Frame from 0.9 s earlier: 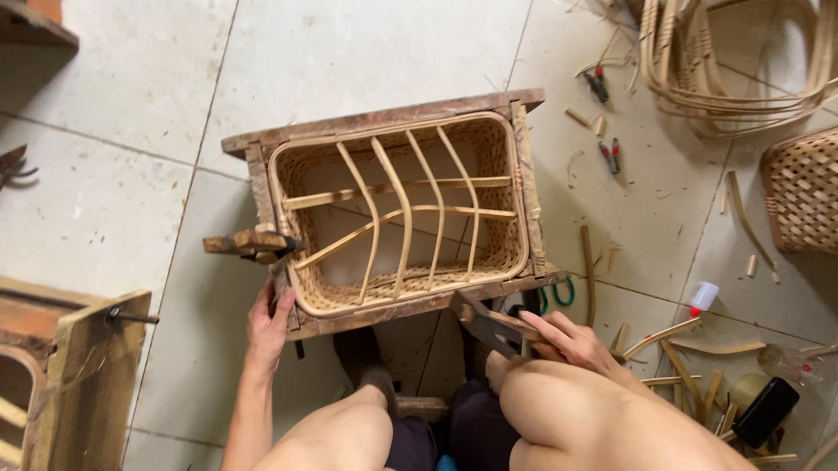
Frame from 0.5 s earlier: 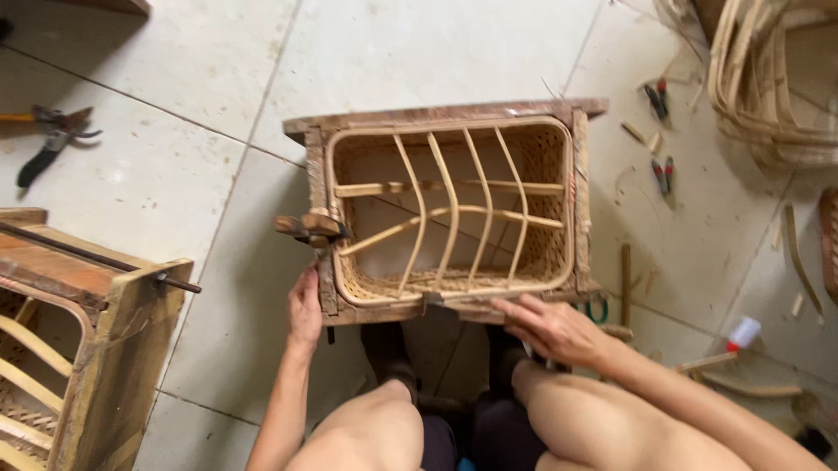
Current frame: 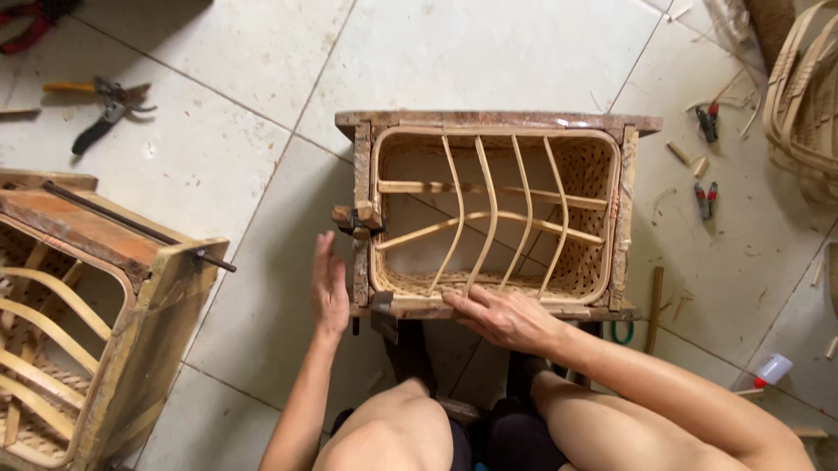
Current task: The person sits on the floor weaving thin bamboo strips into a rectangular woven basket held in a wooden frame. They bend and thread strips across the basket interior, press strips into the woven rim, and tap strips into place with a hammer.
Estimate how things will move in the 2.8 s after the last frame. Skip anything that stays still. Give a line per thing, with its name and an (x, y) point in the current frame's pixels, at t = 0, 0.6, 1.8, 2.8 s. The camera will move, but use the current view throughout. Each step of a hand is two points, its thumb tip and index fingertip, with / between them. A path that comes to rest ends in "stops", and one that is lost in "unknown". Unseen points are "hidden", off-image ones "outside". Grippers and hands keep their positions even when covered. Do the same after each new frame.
hammer with wooden handle: (452, 309) (455, 306) (446, 231) (487, 158)
wood and metal clamp: (357, 218) (221, 218) (275, 424) (275, 424)
left hand: (338, 262)/(325, 229) (311, 203)/(215, 197) (382, 272)/(361, 245) (377, 272)/(360, 245)
right hand: (465, 328)/(447, 293) (462, 322)/(444, 288) (452, 239)/(438, 208) (490, 176)/(484, 142)

